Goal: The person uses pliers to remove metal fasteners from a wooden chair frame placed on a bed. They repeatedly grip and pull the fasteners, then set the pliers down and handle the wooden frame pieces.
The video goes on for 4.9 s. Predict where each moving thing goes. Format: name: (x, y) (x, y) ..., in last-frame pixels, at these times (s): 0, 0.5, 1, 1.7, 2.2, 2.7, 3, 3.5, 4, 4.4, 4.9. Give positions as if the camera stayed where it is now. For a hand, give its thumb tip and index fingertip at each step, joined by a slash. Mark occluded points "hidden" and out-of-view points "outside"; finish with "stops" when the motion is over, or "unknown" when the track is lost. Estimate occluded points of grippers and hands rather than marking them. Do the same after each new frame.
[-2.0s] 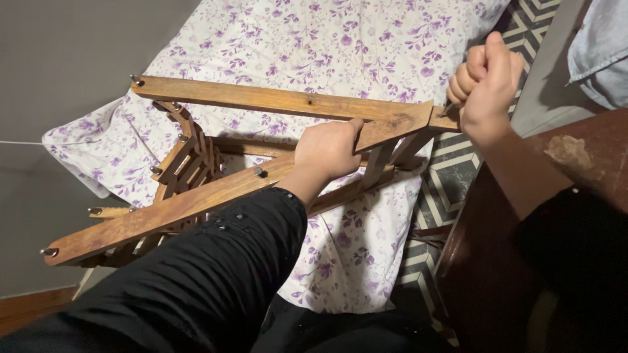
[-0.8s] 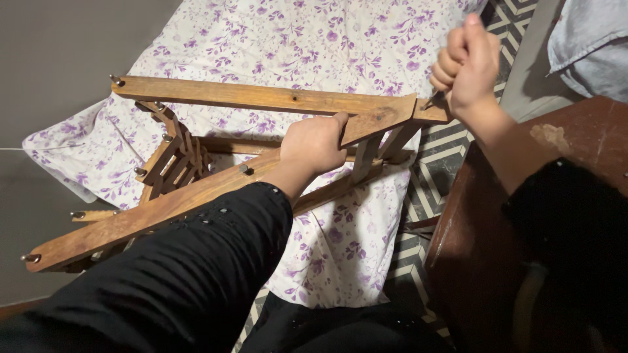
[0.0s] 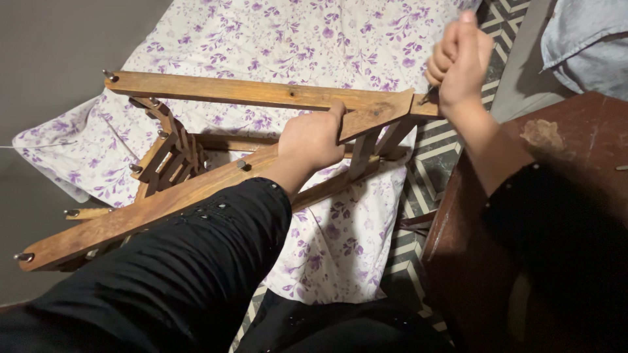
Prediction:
wooden folding chair frame: (240, 169) (243, 169) (250, 174) (244, 176) (247, 176) (249, 166) (264, 167) (248, 177) (238, 179) (239, 177) (234, 179)
teal and yellow pliers: hidden hidden hidden (525, 269) (525, 269) (545, 261) (586, 264) (282, 233) (249, 229) (235, 231) (311, 206)
small teal screwdriver: (430, 92) (433, 96) (483, 95) (620, 304) (589, 275) stops
left hand: (336, 146)/(338, 116) (336, 147)/(340, 116) (344, 148)/(346, 119) (342, 179)/(352, 119) (241, 232)/(183, 171) (239, 253)/(193, 197) (221, 236)/(182, 179) (198, 232)/(189, 170) (202, 242)/(196, 171) (200, 246)/(194, 172) (200, 247)/(194, 174)
right hand: (474, 13)/(460, 59) (474, 14)/(471, 61) (534, 27)/(523, 62) (616, 282)/outside (525, 314)/(564, 306) (533, 299)/(556, 284) (624, 307)/(580, 270) (312, 281)/(292, 250) (243, 299)/(257, 273) (222, 305)/(244, 275) (346, 240)/(333, 239)

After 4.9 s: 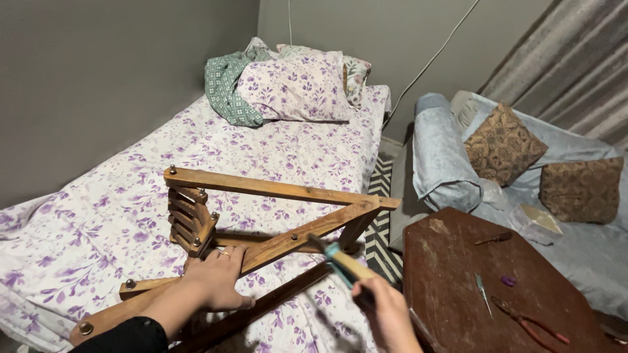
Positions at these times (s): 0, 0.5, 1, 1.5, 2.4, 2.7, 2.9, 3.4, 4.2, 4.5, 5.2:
wooden folding chair frame: (275, 246) (277, 245) (279, 250) (277, 250) (278, 251) (282, 250) (286, 249) (291, 250) (282, 254) stops
teal and yellow pliers: (339, 258) (446, 292) (454, 298) (454, 298) (454, 298) (454, 298) (454, 299) (454, 292) (335, 255) (322, 260) (319, 261)
left hand: (253, 303)/(240, 244) (257, 301)/(239, 245) (258, 296)/(238, 249) (258, 295)/(238, 248) (257, 299)/(238, 251) (260, 300)/(239, 250) (262, 302)/(239, 249) (264, 287)/(253, 242) (322, 286)/(319, 277) (312, 293)/(309, 282) (335, 290)/(303, 281)
right hand: (369, 276)/(357, 281) (446, 309)/(458, 305) (396, 283)/(398, 277) (297, 244)/(306, 235) (387, 255)/(396, 242) (426, 295)/(438, 284) (441, 315)/(455, 304) (447, 285)/(442, 287) (351, 266)/(345, 265) (344, 269)/(340, 266) (332, 279)/(330, 259)

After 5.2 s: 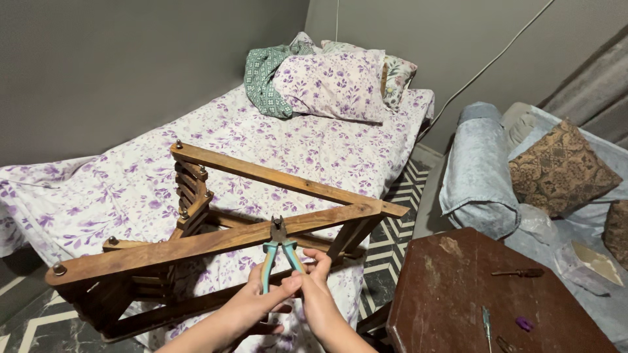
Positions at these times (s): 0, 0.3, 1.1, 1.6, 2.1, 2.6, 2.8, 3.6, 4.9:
wooden folding chair frame: (245, 234) (245, 234) (249, 237) (252, 242) (256, 237) (255, 240) (260, 242) (257, 244) (256, 250)
teal and yellow pliers: (280, 249) (288, 256) (292, 256) (311, 246) (288, 262) (297, 260) (288, 265) (292, 268) (313, 259)
left hand: (292, 282)/(273, 269) (283, 266)/(292, 269) (225, 261)/(208, 240) (236, 264)/(218, 248) (232, 264)/(219, 244) (233, 263)/(223, 243) (234, 264)/(222, 244) (227, 272)/(221, 247) (238, 273)/(219, 251)
right hand: (298, 271)/(304, 252) (283, 298)/(301, 260) (290, 302)/(305, 275) (331, 279)/(315, 243) (279, 306)/(299, 279) (297, 306)/(305, 277) (273, 309)/(296, 286) (284, 319)/(306, 283) (325, 299)/(324, 257)

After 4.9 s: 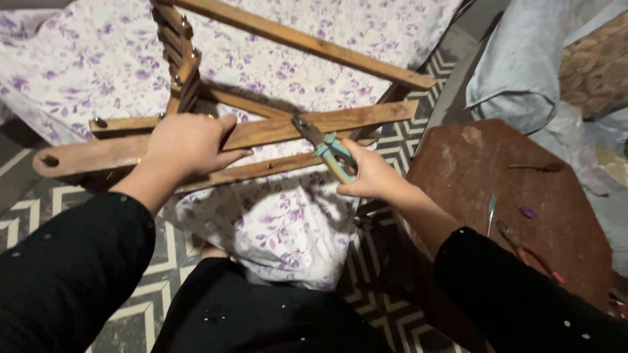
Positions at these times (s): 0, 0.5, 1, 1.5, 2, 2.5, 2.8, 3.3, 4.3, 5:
teal and yellow pliers: (329, 149) (309, 159) (328, 151) (305, 152) (334, 132) (306, 155) (310, 148) (314, 146) (331, 143) (335, 139)
right hand: (338, 190)/(339, 149) (296, 203)/(317, 177) (335, 192)/(337, 151) (277, 188)/(310, 175) (354, 181)/(357, 129) (289, 198)/(311, 184) (291, 194)/(322, 168) (314, 190)/(335, 176) (339, 157)/(346, 171) (346, 153)/(347, 163)

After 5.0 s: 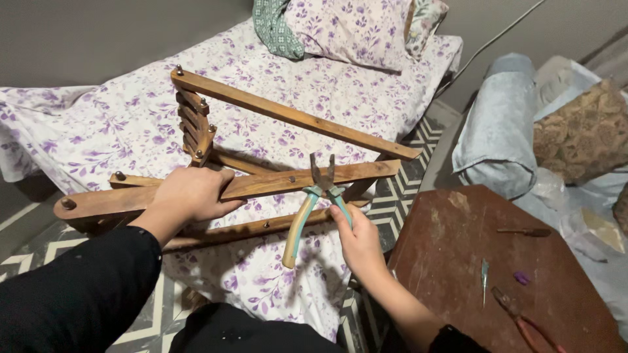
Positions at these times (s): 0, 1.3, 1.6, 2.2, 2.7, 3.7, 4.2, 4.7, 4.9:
wooden folding chair frame: (263, 183) (268, 173) (265, 167) (256, 170) (253, 168) (256, 167) (255, 167) (266, 168) (266, 168)
teal and yellow pliers: (321, 196) (450, 306) (447, 305) (447, 305) (447, 305) (447, 305) (445, 306) outside outside
red-handled pliers: (521, 323) (521, 323) (521, 323) (521, 323) (514, 312) (528, 347) outside stops
left hand: (238, 205)/(222, 187) (233, 196)/(219, 172) (228, 192)/(210, 168) (215, 193)/(200, 162) (210, 192)/(195, 163) (207, 190)/(200, 160) (207, 189)/(198, 164) (223, 186)/(220, 133) (224, 189)/(219, 132)
right hand: (332, 208)/(334, 217) (467, 321)/(473, 316) (488, 330)/(485, 323) (478, 343)/(480, 336) (498, 329)/(520, 325) (517, 338)/(523, 340) (458, 327)/(463, 320) outside outside

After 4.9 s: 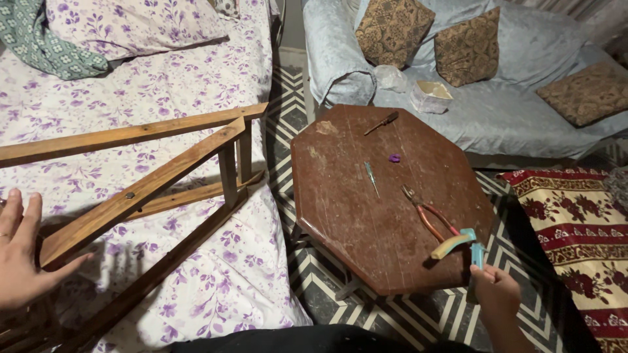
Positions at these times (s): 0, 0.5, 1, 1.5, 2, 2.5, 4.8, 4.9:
wooden folding chair frame: (126, 201) (119, 203) (119, 210) (120, 209) (123, 239) (122, 249) hidden (177, 210)
teal and yellow pliers: (465, 241) (422, 234) (384, 222) (381, 221) (375, 214) (377, 225) stops
left hand: (89, 250)/(30, 198) (80, 256)/(40, 192) (70, 269)/(44, 237) (62, 272)/(52, 233) (90, 298)/(80, 261) (93, 305)/(71, 281) unknown
right hand: (475, 268)/(479, 269) (435, 256)/(441, 254) (397, 240)/(402, 238) (395, 240)/(407, 227) (375, 234)/(375, 221) (374, 243)/(377, 232) (481, 202)/(487, 193) (476, 201)/(482, 194)

